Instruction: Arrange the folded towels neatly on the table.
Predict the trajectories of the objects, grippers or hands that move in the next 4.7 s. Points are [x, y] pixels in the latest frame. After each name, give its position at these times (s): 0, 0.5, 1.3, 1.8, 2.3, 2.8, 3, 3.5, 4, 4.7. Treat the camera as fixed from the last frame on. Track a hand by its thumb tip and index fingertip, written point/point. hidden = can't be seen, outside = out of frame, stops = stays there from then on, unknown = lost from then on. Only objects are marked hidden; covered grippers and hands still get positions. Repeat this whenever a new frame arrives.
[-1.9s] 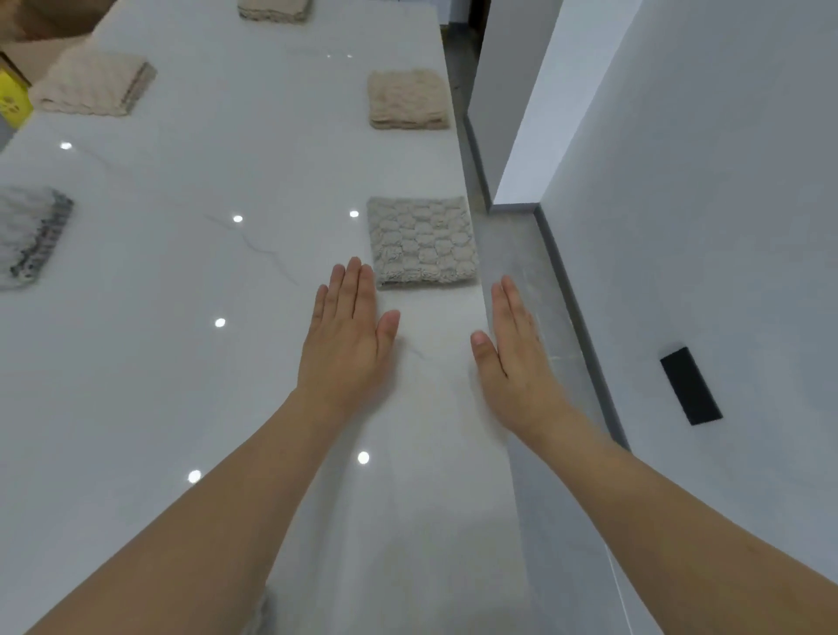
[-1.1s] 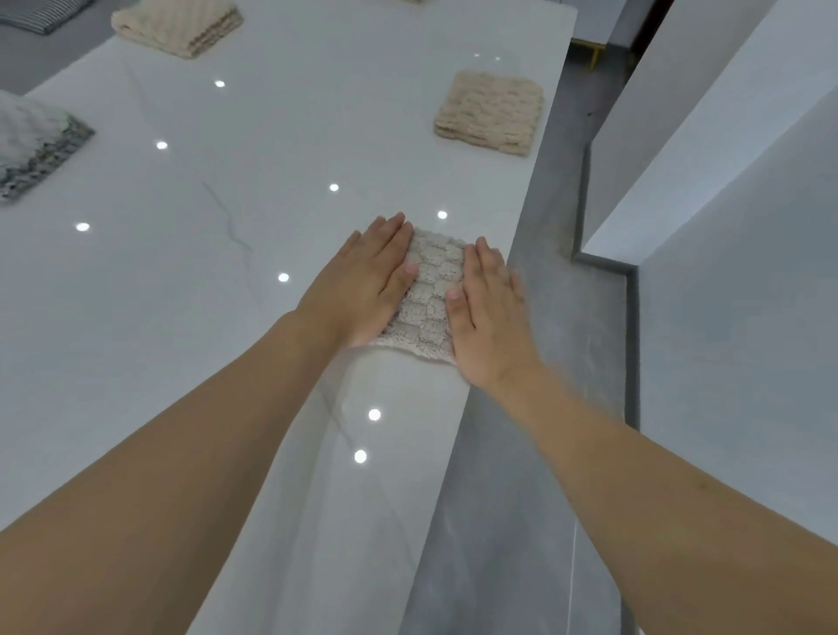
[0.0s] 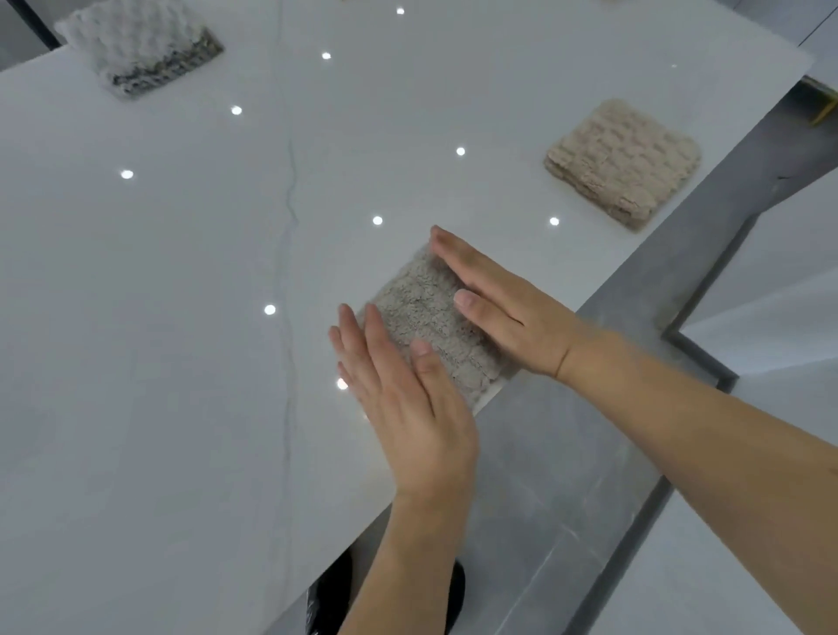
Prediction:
light gray folded towel: [437, 327] [435, 336] [453, 306] stops
beige folded towel: [623, 162] [623, 162] [629, 160] [621, 184] [632, 156] [621, 163] stops
left hand: [412, 345]/[368, 307] [390, 345]/[329, 309] [613, 92]/[615, 70] [617, 129]/[623, 105] [586, 94]/[545, 81] [618, 128]/[563, 119] [602, 143]/[546, 130] [635, 43]/[599, 14] [691, 17]/outside outside
right hand: [457, 290]/[441, 237] [487, 302]/[470, 257] [702, 141]/[724, 129] [664, 151]/[688, 138] [670, 88]/[655, 65] [647, 114]/[616, 99] [656, 121]/[627, 102] [682, 71]/[677, 45] [742, 23]/outside outside

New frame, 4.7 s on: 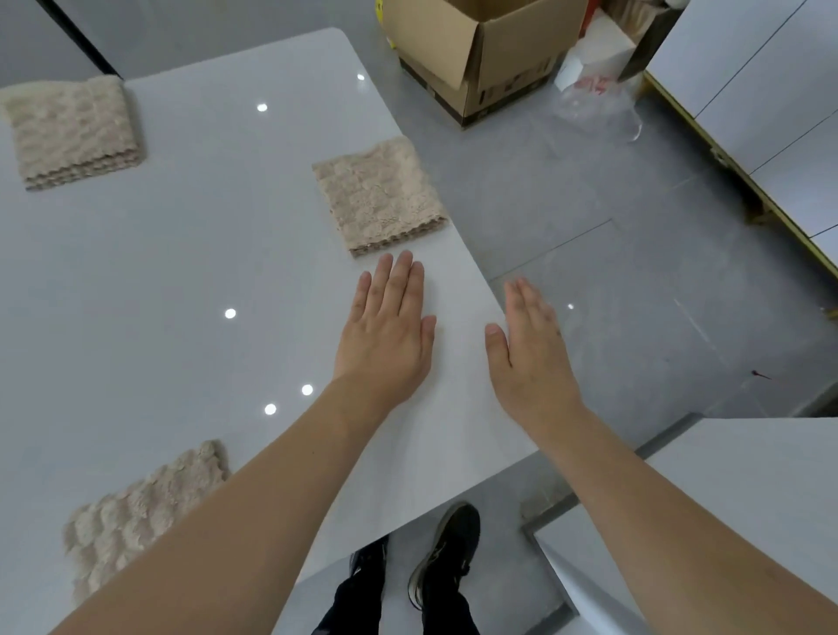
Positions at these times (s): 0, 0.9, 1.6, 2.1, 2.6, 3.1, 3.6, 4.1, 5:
left hand: [430, 311]/[410, 260] outside outside outside [671, 41]/[643, 10] [547, 77]/[498, 68] [428, 167]/[375, 187] [371, 203]/[341, 243] [357, 234]/[320, 252]
right hand: [495, 324]/[512, 278] outside outside outside [724, 41]/[718, 11] [573, 63]/[546, 36] [424, 104]/[380, 93] [346, 140]/[305, 151] [356, 119]/[324, 104]

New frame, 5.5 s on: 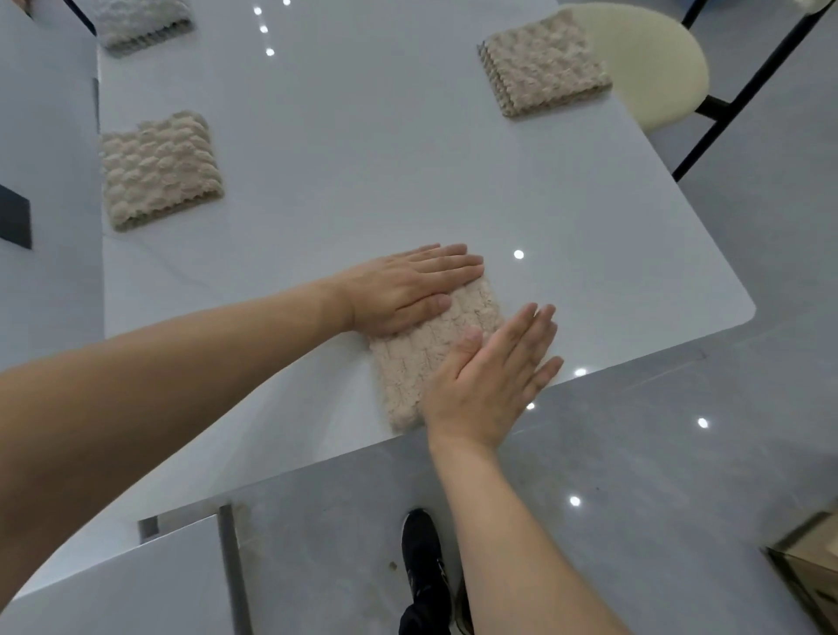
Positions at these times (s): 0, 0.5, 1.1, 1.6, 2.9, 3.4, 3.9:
beige folded towel: [543, 63] [543, 63] [543, 63] [543, 63] [532, 88] [538, 78] [553, 41]
left hand: [449, 297]/[477, 264] [410, 252]/[419, 213] [510, 192]/[484, 159] [543, 142]/[508, 116] [501, 43]/[480, 34] [459, 47]/[431, 46] [530, 53]/[493, 69]
right hand: [480, 335]/[536, 312] [539, 339]/[586, 307] [596, 212]/[604, 166] [621, 136]/[613, 99] [560, 25]/[542, 6] [564, 7]/[529, 7] [525, 20]/[481, 21]

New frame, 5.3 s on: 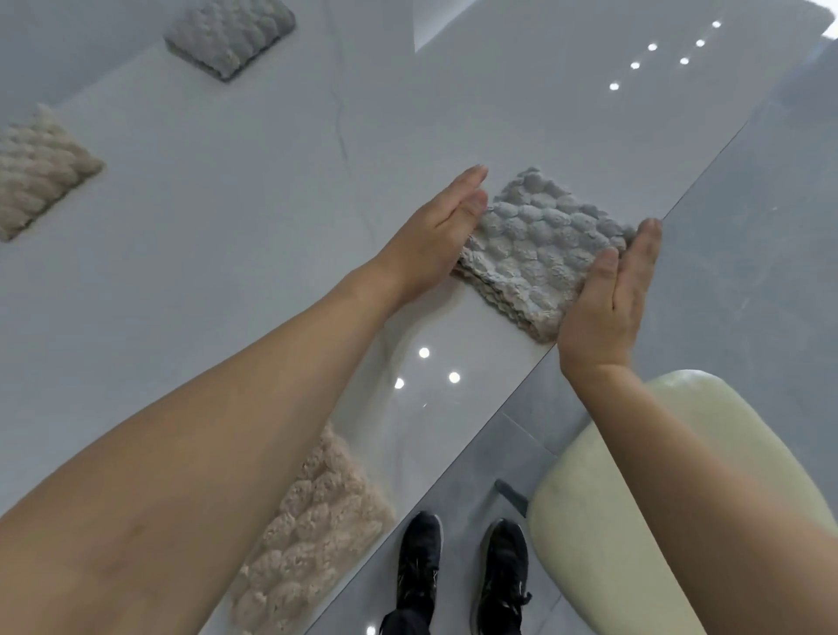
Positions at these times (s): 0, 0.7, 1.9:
gray folded towel with dark edging: [542, 253] [525, 260] [525, 263]
left hand: [482, 198]/[484, 174] [500, 208]/[511, 173] [493, 266]/[430, 243]
right hand: [614, 254]/[651, 227] [595, 239]/[629, 204] [561, 201]/[539, 165]

